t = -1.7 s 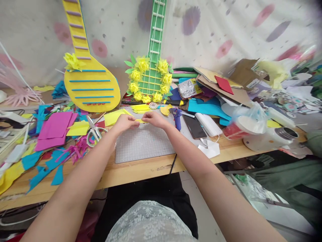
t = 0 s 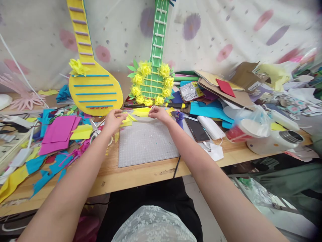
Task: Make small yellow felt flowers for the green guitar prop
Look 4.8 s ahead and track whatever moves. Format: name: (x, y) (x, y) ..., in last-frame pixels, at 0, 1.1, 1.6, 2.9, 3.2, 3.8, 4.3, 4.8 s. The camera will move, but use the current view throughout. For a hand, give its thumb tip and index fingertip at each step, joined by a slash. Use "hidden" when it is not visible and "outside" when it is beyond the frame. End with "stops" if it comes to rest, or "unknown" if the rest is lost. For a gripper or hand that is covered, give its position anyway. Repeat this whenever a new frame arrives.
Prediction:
thin yellow petal strip: (126, 120) (126, 120) (129, 119) (145, 124) stops
left hand: (128, 115)/(124, 112) (119, 118)/(119, 115) (129, 119)/(126, 118) (137, 125)/(133, 119) (136, 125)/(132, 118) (136, 125)/(133, 120) (137, 125)/(136, 124) (141, 125)/(137, 124)
right hand: (147, 116)/(149, 114) (152, 120)/(150, 119) (149, 123)/(148, 121) (153, 124)/(154, 120) (153, 125)/(154, 119) (153, 124)/(153, 120) (152, 124)/(152, 122) (151, 124)/(152, 123)

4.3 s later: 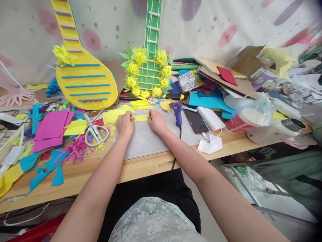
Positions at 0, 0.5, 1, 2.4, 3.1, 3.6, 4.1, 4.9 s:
left hand: (133, 118)/(133, 117) (138, 118)/(134, 118) (139, 119)/(133, 118) (133, 120)/(132, 114) (130, 120)/(130, 112) (132, 118)/(129, 112) (133, 123)/(135, 120) (133, 123)/(134, 122)
right hand: (149, 116)/(149, 115) (148, 116)/(149, 116) (140, 119)/(147, 115) (145, 118)/(142, 115) (144, 116)/(140, 118) (143, 119)/(138, 120) (140, 121)/(139, 121) (140, 119)/(142, 120)

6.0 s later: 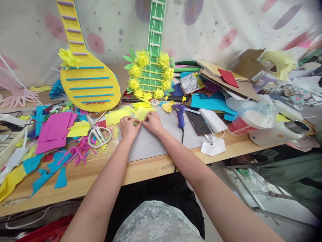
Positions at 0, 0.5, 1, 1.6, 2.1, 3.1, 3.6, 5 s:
left hand: (140, 123)/(138, 122) (139, 124)/(139, 123) (138, 123)/(139, 123) (136, 123)/(139, 118) (137, 126)/(144, 123) (139, 120)/(137, 111) (139, 121)/(138, 112) (140, 123)/(139, 121)
right hand: (142, 121)/(144, 122) (146, 121)/(145, 119) (144, 121)/(145, 118) (150, 118)/(148, 115) (149, 123)/(144, 119) (145, 123)/(143, 120) stops

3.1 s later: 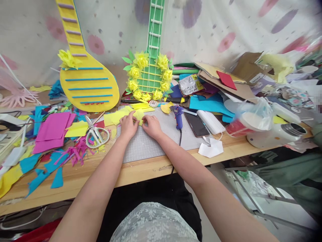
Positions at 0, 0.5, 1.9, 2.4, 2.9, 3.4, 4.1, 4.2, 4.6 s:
thin yellow petal strip: (139, 117) (139, 117) (139, 117) (138, 117) (142, 118) (145, 121) (143, 121) (143, 121) (147, 116)
left hand: (138, 121)/(136, 112) (138, 121)/(136, 113) (139, 124)/(138, 122) (132, 124)/(138, 120) (137, 125)/(143, 123) (142, 118)/(145, 115) (140, 116)/(147, 114) (141, 116)/(147, 113) (145, 111)/(147, 111)
right hand: (143, 124)/(142, 121) (141, 123)/(141, 121) (141, 125)/(140, 122) (143, 122)/(141, 121) (153, 117)/(150, 114) (156, 115)/(154, 113) (155, 117)/(155, 114) (155, 117)/(155, 114) (158, 116)/(157, 111)

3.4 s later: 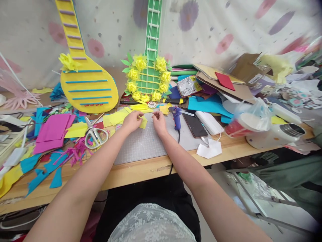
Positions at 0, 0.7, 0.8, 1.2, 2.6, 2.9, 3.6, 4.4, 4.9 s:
left hand: (141, 119)/(143, 116) (139, 117)/(145, 115) (140, 117)/(145, 114) (143, 112)/(145, 112) (139, 123)/(140, 123) (138, 123)/(139, 123) (138, 123)/(139, 123) (142, 122)/(142, 122) (140, 122)/(142, 122)
right hand: (154, 116)/(152, 114) (153, 118)/(153, 115) (153, 118)/(153, 115) (157, 117)/(156, 112) (144, 123)/(144, 124) (144, 122)/(145, 123) (147, 121)/(146, 123) (145, 122)/(146, 117) (148, 121)/(146, 116)

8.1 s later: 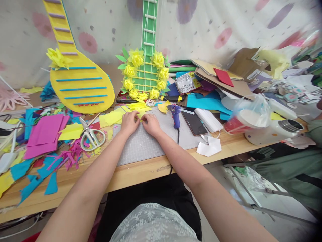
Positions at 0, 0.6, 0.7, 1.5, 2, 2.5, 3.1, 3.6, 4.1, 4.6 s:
left hand: (138, 119)/(139, 114) (139, 119)/(139, 120) (140, 119)/(139, 120) (128, 119)/(135, 113) (131, 115)/(139, 113) (131, 120)/(138, 119) (134, 124)/(139, 119) (135, 123)/(137, 122) (133, 121)/(134, 118) (135, 120)/(134, 114)
right hand: (144, 121)/(141, 120) (146, 119)/(143, 116) (145, 120)/(143, 117) (146, 120)/(143, 116) (144, 124)/(141, 119) (145, 124)/(142, 120) (146, 122)/(141, 119) (146, 120)/(142, 117) (145, 120)/(143, 115) (145, 119)/(144, 114)

